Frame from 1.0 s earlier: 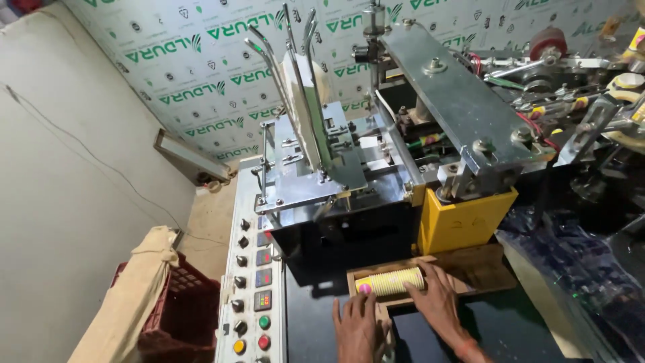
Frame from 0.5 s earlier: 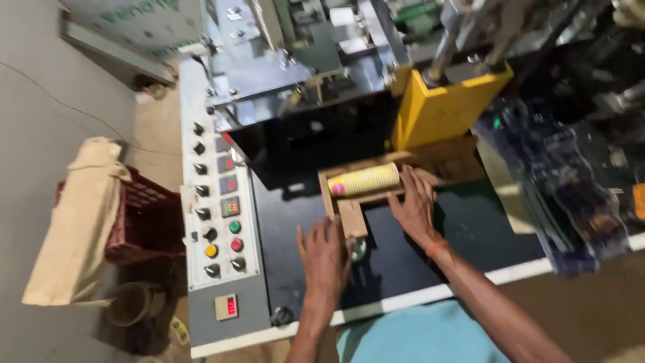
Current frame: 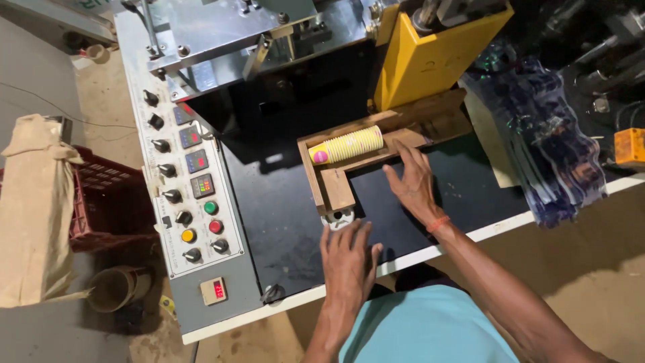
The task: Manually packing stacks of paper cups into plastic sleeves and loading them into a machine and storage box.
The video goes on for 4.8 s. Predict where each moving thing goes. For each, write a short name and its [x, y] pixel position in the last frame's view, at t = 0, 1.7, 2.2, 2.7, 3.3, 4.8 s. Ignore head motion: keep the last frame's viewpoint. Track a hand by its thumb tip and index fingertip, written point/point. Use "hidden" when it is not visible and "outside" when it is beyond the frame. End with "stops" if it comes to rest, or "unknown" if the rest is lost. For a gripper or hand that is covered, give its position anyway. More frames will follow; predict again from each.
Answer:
short stack of yellow paper cups: [347, 146] [347, 146] [347, 146] [347, 146] [347, 146] [331, 123]
long stack of yellow paper cups: hidden outside hidden outside [460, 109] [404, 115]
right hand: [386, 168]/[396, 140] outside outside outside [418, 171]/[415, 159] [381, 161]/[387, 121]

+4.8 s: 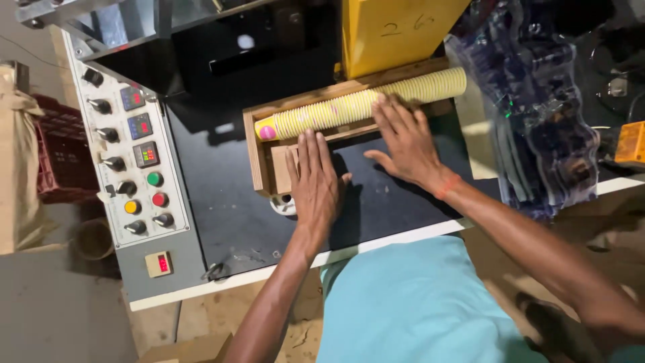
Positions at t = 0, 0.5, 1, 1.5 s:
left hand: [348, 176]/[315, 134] [342, 160]/[309, 117] [345, 176]/[313, 140] [373, 206]/[360, 178]
right hand: [369, 152]/[379, 104] [374, 148]/[383, 101] [424, 118]/[442, 92] [454, 111]/[474, 77]

